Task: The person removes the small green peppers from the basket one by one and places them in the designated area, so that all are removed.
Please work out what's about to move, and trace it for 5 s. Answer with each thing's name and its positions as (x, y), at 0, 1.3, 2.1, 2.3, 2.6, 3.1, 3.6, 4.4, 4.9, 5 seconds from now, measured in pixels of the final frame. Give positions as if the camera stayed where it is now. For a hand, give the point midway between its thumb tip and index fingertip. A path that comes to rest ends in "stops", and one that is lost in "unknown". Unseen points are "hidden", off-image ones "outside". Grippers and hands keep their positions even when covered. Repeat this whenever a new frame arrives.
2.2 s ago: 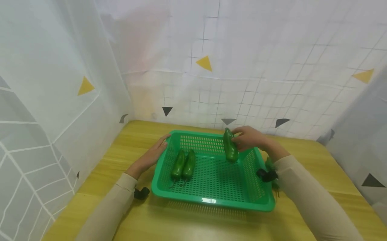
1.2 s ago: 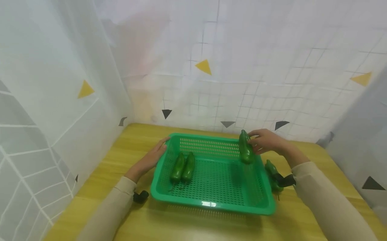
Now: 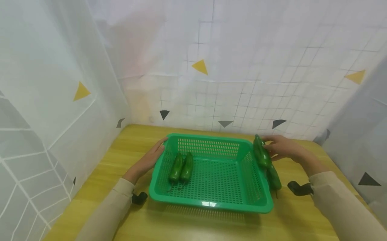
small green pepper: (261, 153) (280, 167) (284, 173) (284, 175) (283, 176) (282, 176) stops
right hand: (265, 144) (286, 159) (290, 164) (289, 167) (288, 168) (288, 167) (286, 158) (272, 148) (270, 141) (270, 139)

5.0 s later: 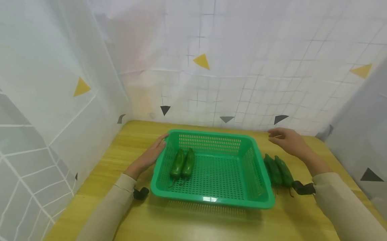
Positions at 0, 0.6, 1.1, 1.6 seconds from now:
right hand: (272, 136) (262, 131) (254, 127) unknown

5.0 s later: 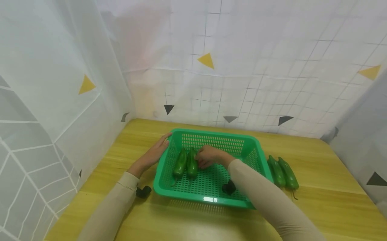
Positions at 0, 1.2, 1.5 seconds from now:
small green pepper: (192, 164) (203, 153) hidden
right hand: (199, 158) (209, 146) unknown

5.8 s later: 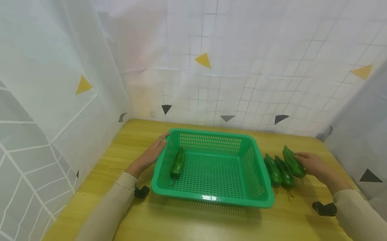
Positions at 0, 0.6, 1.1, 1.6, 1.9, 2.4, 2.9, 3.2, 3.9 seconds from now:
small green pepper: (293, 163) (297, 169) (295, 171) (296, 173) (296, 173) (296, 173) (296, 173) (296, 173) hidden
right hand: (300, 155) (304, 161) (302, 164) unknown

